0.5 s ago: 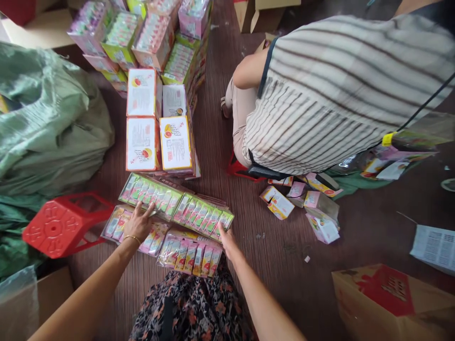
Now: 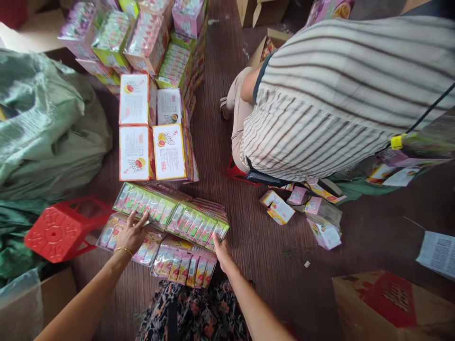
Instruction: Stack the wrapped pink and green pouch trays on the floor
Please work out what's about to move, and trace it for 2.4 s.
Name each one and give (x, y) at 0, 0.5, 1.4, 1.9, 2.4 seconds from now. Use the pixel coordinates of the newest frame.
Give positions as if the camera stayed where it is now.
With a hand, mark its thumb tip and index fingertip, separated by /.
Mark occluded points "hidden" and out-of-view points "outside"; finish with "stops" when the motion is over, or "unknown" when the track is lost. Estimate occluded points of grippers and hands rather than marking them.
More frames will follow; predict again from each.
wrapped green pouch tray: (198, 225) (202, 212) (205, 215) (202, 212) (199, 210)
wrapped pink pouch tray: (184, 264) (190, 251) (191, 253) (191, 249) (192, 246)
left hand: (144, 225)/(147, 213) (143, 220)/(147, 207) (143, 222)/(148, 209) (141, 221)/(145, 207) (137, 221)/(141, 208)
right hand: (215, 232)/(217, 229) (215, 218)/(216, 218) (216, 219)/(218, 222) unknown

